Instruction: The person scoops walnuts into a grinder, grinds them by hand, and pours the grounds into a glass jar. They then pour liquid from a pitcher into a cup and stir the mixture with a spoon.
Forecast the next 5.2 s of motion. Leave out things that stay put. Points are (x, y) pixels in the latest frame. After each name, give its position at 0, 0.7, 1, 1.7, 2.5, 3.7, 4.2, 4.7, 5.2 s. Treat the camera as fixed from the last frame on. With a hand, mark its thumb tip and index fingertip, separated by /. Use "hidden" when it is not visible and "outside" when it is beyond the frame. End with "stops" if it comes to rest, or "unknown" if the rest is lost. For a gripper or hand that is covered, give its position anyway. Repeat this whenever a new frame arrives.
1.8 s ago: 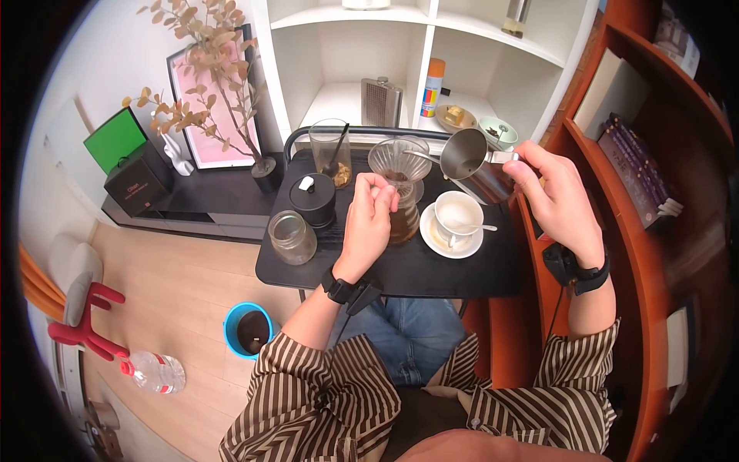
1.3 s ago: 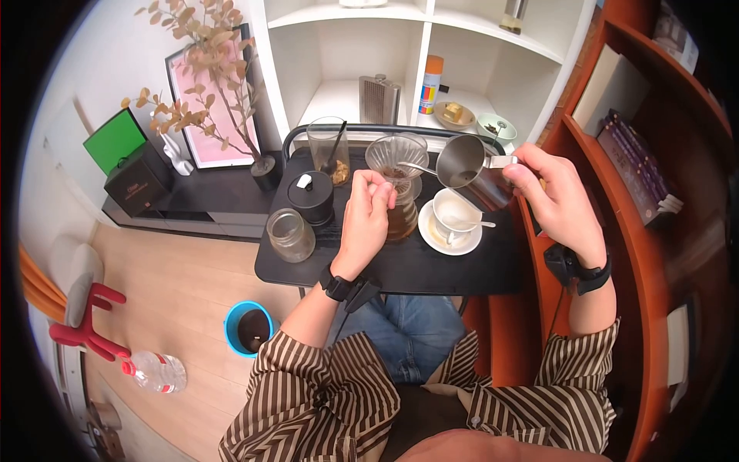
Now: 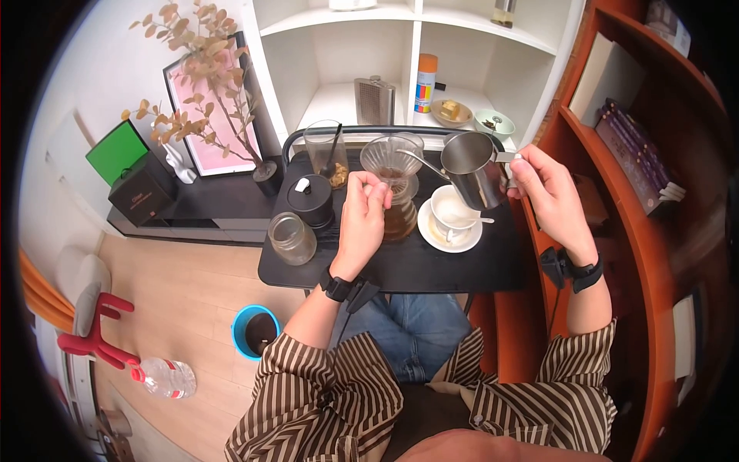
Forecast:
steel gooseneck kettle: (475, 169) (530, 203) (511, 231) stops
clear ribbed cone dripper: (390, 161) (390, 161) (390, 161) (390, 161) (389, 161) (410, 111) (407, 128) stops
left hand: (379, 185)/(377, 187) (378, 185)/(378, 186) (366, 186)/(363, 188) (376, 215)/(380, 231) (377, 214)/(379, 232) (376, 215)/(378, 235) (377, 215)/(380, 235) (374, 215)/(380, 230) (374, 206)/(379, 221)
right hand: (513, 160)/(511, 175) (560, 220)/(549, 234) (535, 243)/(526, 257) (539, 240)/(551, 227) (395, 184)/(374, 128) (401, 124)/(410, 85) (402, 148)/(412, 100) (457, 225)/(465, 231) (448, 236)/(453, 242)

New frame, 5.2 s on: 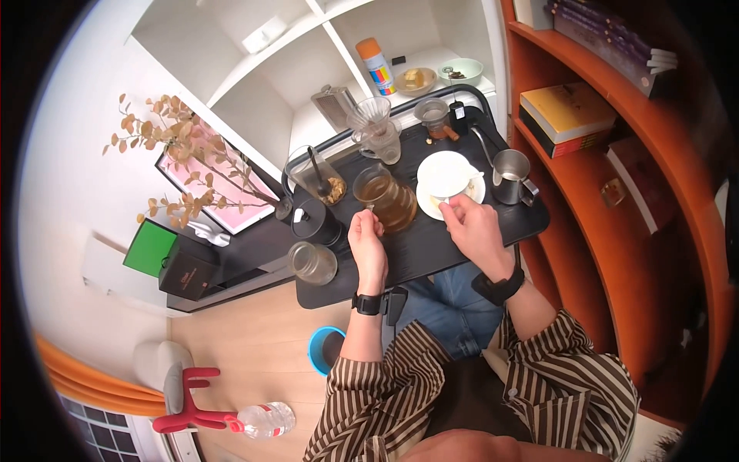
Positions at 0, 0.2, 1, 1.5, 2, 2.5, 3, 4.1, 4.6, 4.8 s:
glass pitcher with handle: (386, 199) (384, 200) (391, 205) (400, 204) (401, 202) stops
left hand: (364, 208)/(374, 219) (359, 209)/(368, 223) (367, 199)/(369, 217) (380, 191)/(377, 211) (384, 188)/(380, 207) stops

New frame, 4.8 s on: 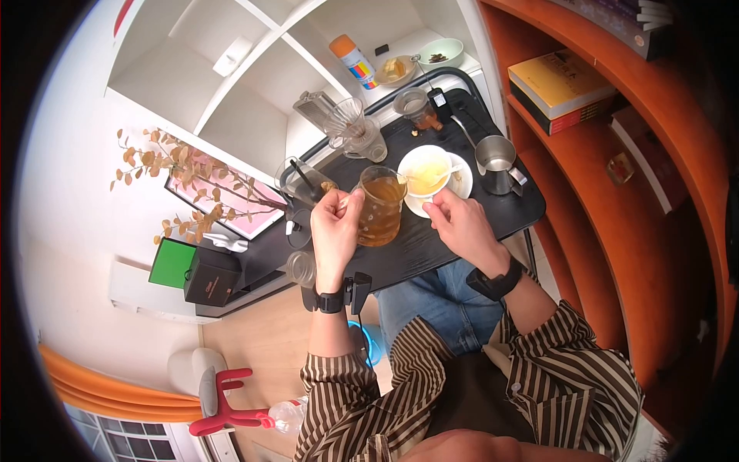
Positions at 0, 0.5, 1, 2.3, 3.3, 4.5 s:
glass pitcher with handle: (380, 206) (382, 206) (381, 206) (359, 211) stops
small white spoon: (447, 172) (447, 172) (447, 172) (447, 172) (442, 175) (424, 168)
left hand: (359, 191)/(354, 210) (360, 191)/(356, 209) (361, 191)/(357, 209) (331, 222)/(341, 232) (434, 207)/(428, 207) (418, 198)/(431, 214)
right hand: (428, 206)/(437, 210) (429, 207)/(436, 208) (428, 206)/(437, 209) (423, 207)/(433, 211) (445, 172)/(448, 169) (433, 158)/(433, 156)

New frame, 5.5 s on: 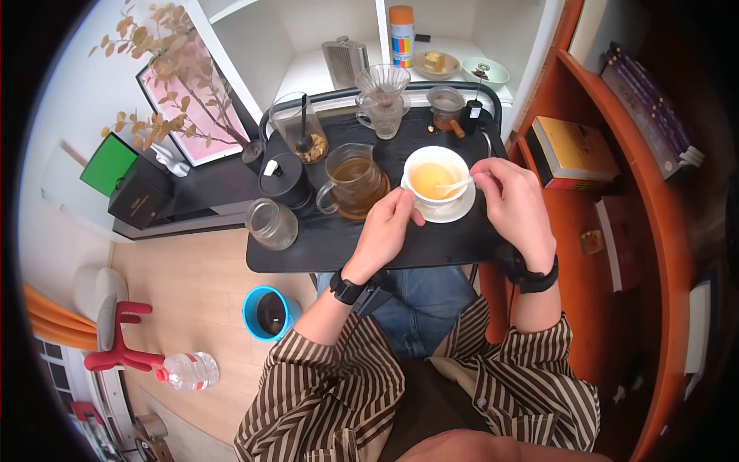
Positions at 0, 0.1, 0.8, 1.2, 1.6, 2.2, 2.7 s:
white ceramic cup: (436, 177) (434, 179) (393, 215) (372, 240) (363, 264) (365, 316) (373, 359)
small white spoon: (454, 186) (446, 189) (417, 216) (399, 243) (385, 271) (397, 313) (396, 367)
left hand: (410, 191)/(418, 208) (406, 194)/(414, 212) (356, 233)/(365, 251) (330, 260)/(339, 280) (313, 284)/(327, 301) (290, 338)/(311, 351) (278, 388)/(304, 388)
right hand: (480, 173)/(479, 172) (478, 177)/(476, 177) (444, 204)/(441, 200) (429, 231)/(425, 227) (421, 263)/(415, 257) (429, 318)/(428, 307) (436, 422)/(451, 401)

